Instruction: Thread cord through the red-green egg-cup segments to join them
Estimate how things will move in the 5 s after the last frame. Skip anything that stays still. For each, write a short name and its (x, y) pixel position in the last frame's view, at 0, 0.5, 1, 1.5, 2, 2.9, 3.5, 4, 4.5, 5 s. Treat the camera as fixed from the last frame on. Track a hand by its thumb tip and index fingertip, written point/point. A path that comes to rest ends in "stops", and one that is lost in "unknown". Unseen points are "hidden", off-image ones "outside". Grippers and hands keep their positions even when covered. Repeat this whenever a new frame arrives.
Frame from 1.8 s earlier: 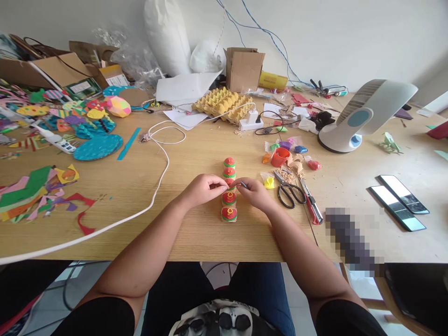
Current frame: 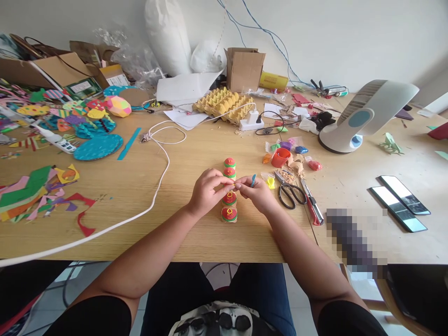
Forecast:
right hand: (235, 184)/(234, 185) (234, 184)/(233, 188) (239, 176)/(239, 190) (238, 179)/(237, 188) (237, 180)/(241, 192) (240, 177)/(233, 185) (238, 180)/(241, 188) (242, 177)/(245, 196) (236, 182)/(237, 192) (237, 178)/(243, 194)

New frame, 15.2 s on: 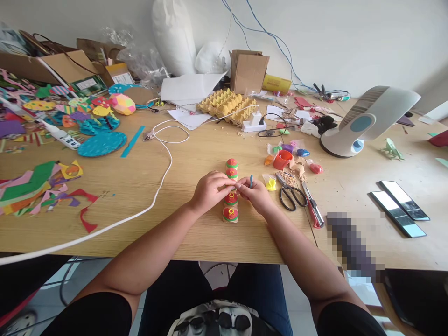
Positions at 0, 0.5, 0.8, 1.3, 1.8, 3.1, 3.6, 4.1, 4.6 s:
right hand: (235, 184)/(237, 187) (245, 182)/(244, 184) (236, 184)/(238, 188) (241, 179)/(240, 187) (237, 183)/(239, 187) (244, 175)/(244, 187) (238, 179)/(240, 193) (237, 184)/(237, 187) (238, 180)/(238, 187)

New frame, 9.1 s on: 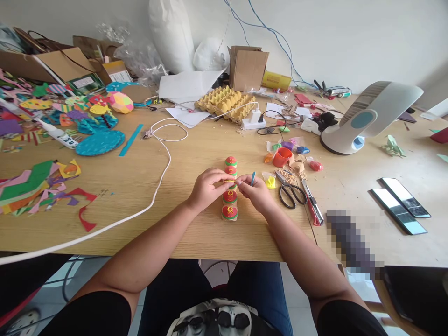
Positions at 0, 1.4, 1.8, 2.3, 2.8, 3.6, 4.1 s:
left hand: (233, 183)/(235, 178) (230, 178)/(235, 176) stops

